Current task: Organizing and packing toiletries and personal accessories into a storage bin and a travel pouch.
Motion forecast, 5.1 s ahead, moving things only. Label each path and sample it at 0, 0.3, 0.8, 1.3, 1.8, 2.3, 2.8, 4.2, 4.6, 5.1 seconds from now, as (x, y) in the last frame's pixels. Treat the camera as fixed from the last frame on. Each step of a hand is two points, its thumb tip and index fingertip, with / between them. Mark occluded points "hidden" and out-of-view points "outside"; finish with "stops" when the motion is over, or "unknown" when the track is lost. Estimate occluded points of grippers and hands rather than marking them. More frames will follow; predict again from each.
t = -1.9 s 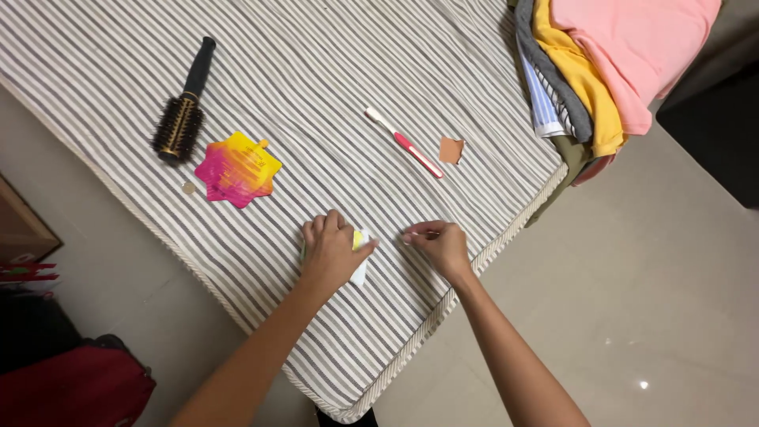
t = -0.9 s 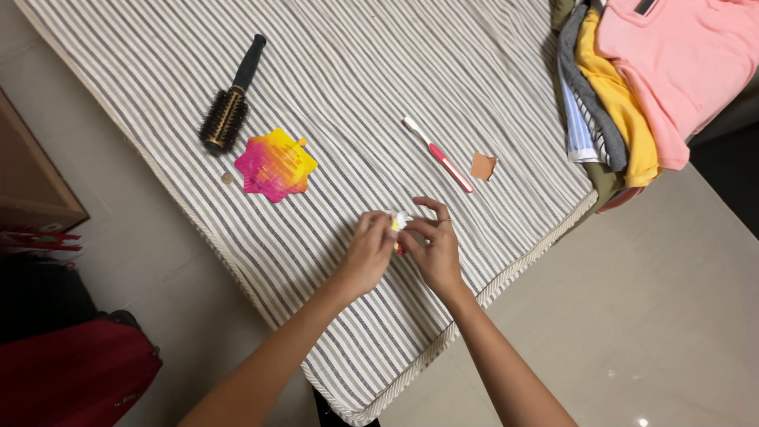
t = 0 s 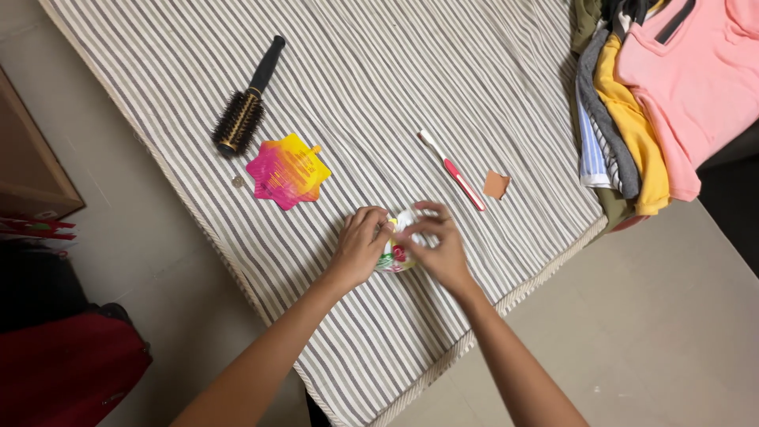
black and gold round hairbrush: (248, 102) (248, 102) (248, 102) (248, 102) (248, 102) (248, 102) (219, 117) (247, 176) (285, 186) (285, 207)
pink and yellow sun-shaped sachet: (288, 172) (284, 183) (285, 186) (305, 172) (320, 210) (316, 270) stops
red and white toothbrush: (451, 168) (447, 176) (467, 179) (416, 173) (431, 196) stops
small orange and white card: (496, 185) (496, 185) hidden hidden hidden hidden (297, 212) hidden hidden hidden
left hand: (391, 226)/(385, 225) (349, 223)/(344, 209) (316, 221)/(297, 173) (293, 192)/(292, 179) (305, 207)/(310, 199) (254, 205)/(191, 172) (213, 163)/(193, 168) (227, 160)/(182, 144) (221, 185)/(225, 178) (231, 176)/(216, 158)
right hand: (399, 240)/(405, 233) (471, 196)/(478, 194) (487, 191)/(511, 179) (418, 181)/(422, 177) (342, 185)/(349, 182) (319, 249)/(317, 235) (294, 204)/(297, 192) (256, 192)/(272, 187) (280, 187)/(294, 195) (287, 193)/(288, 223)

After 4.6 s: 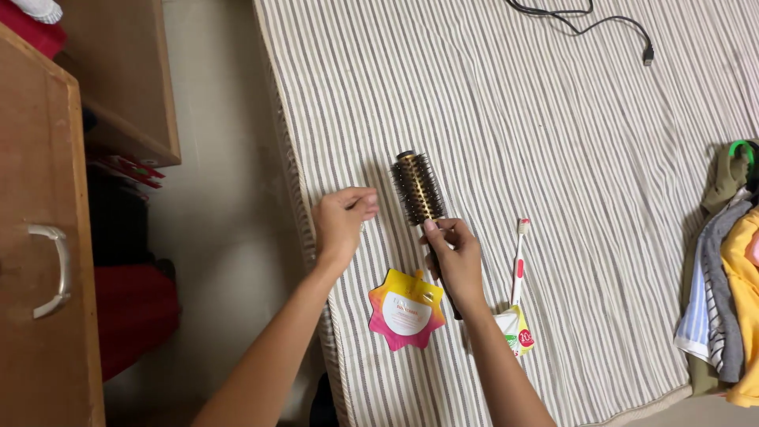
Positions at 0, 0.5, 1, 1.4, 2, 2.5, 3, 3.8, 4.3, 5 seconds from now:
black and gold round hairbrush: (427, 221) (418, 239) (443, 231) (473, 220) outside outside outside outside outside outside
pink and yellow sun-shaped sachet: (406, 310) (406, 310) (404, 314) (392, 327) outside outside outside outside stops
left hand: (370, 196)/(374, 190) (380, 190)/(370, 167) (414, 309)/(410, 258) (395, 336)/(402, 255) outside outside outside outside (45, 267)/outside outside
right hand: (429, 224)/(433, 232) (430, 230)/(415, 255) (460, 217)/(432, 233) (482, 214)/(461, 231) outside outside outside outside outside outside

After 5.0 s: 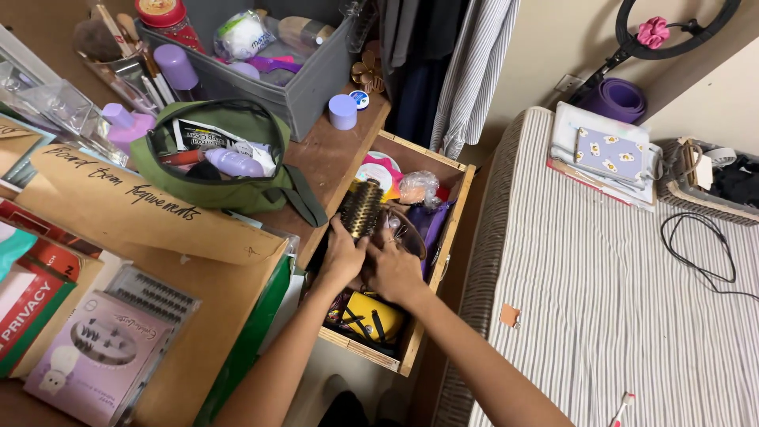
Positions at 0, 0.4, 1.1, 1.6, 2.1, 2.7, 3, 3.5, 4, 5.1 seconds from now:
black and gold round hairbrush: (358, 223) (353, 231) (374, 236) stops
white and green cotton roll packet: outside outside outside outside outside (588, 412) (644, 366) (481, 193) (457, 189) (462, 192)
clear pouch with brown trim: (400, 237) (392, 235) (422, 234) (428, 242) stops
left hand: (366, 238)/(338, 216) (359, 252)/(336, 218) (431, 235)/(422, 196) (577, 320)/(591, 281) (627, 403)/(639, 362) (597, 401)/(603, 401) (645, 379)/(649, 357) (476, 210)/(476, 198) (448, 202)/(449, 184) (439, 203)/(449, 185)
right hand: (365, 275)/(365, 238) (376, 261)/(399, 259) (463, 273)/(470, 245) (659, 362)/(677, 345) (688, 405)/(702, 395) outside (668, 384)/(675, 366) (567, 272)/(573, 246) (499, 214)/(503, 196) (472, 198)/(475, 196)

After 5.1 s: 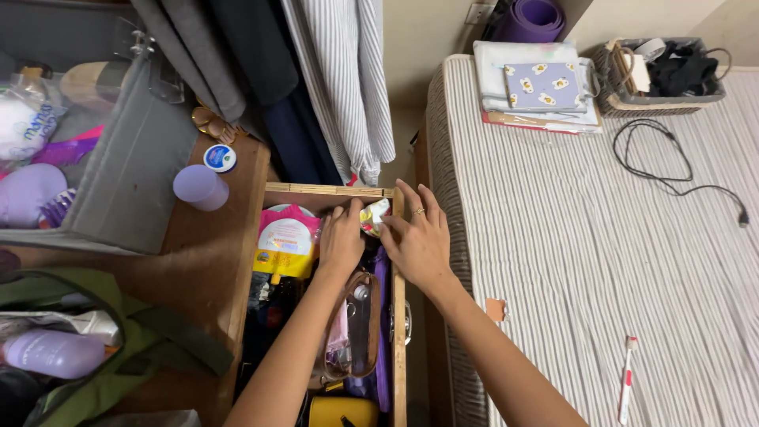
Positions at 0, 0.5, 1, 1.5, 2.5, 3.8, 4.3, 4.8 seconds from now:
white and green cotton roll packet: (374, 217) (377, 226) (352, 201) stops
red and white toothbrush: (627, 378) (627, 378) (627, 378) (627, 378) (564, 325) outside (259, 377) (262, 268)
left hand: (356, 233)/(358, 208) (359, 204)/(360, 208) (441, 266)/(432, 241) (524, 313)/(519, 296) (536, 307)/(517, 280) outside/(301, 416) (276, 365)/(268, 349) (278, 295)/(264, 288)
right hand: (384, 229)/(388, 223) (388, 239)/(390, 231) (494, 262)/(502, 235) (616, 344)/(632, 331) (560, 333)/(560, 318) (325, 425)/(318, 407) (278, 349)/(273, 332) (272, 225)/(264, 215)

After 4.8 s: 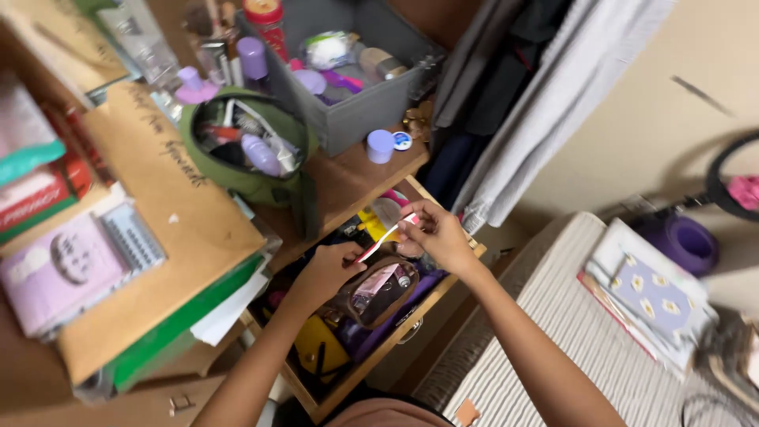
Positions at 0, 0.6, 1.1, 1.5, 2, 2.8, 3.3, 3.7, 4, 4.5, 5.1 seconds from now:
red and white toothbrush: (379, 242) (374, 242) (437, 211) (429, 192) (424, 199) (397, 211) hidden hidden hidden hidden hidden
small blue and white round tin: (402, 141) (402, 141) (402, 141) (402, 141) (402, 141) (402, 141) (402, 141) (402, 141) (397, 146) (389, 159) (380, 166)
pink and gold flower hair clip: (416, 122) (416, 122) (416, 122) (416, 122) (416, 122) (416, 122) (416, 122) (416, 122) (417, 129) (415, 131) (403, 135)
left hand: (365, 265)/(360, 254) (369, 263)/(365, 259) (413, 241)/(415, 227) (407, 252)/(419, 219) (401, 254)/(406, 239) (408, 245)/(405, 220) (402, 157)/(405, 122) (379, 165)/(387, 134) (390, 165)/(401, 132) (392, 163)/(388, 144) (387, 171)/(378, 151)
right hand: (403, 226)/(403, 217) (374, 242)/(369, 241) (430, 205)/(430, 200) (426, 200)/(422, 191) (426, 219)/(426, 205) (411, 219)/(411, 216) (426, 125)/(450, 95) (428, 137)/(432, 97) (427, 140)/(424, 95) (414, 141)/(433, 92) (392, 151)/(414, 109)

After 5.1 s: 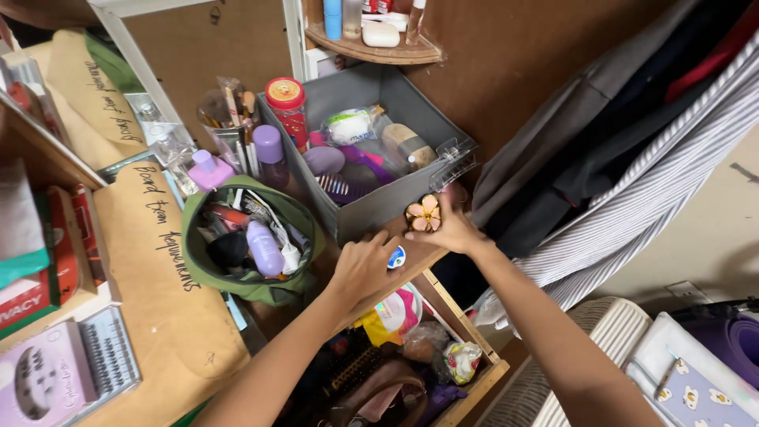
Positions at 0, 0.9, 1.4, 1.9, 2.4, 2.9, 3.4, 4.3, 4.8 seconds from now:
small blue and white round tin: (395, 257) outside outside outside outside outside outside hidden hidden
pink and gold flower hair clip: (425, 213) (518, 345) outside outside outside outside outside outside hidden
small pink jar: (455, 196) (573, 366) outside outside outside outside stops
left hand: (402, 269)/(393, 246) outside/(491, 408) outside outside outside outside outside outside outside
right hand: (410, 239)/(437, 189) outside/(558, 411) outside outside outside outside outside outside outside

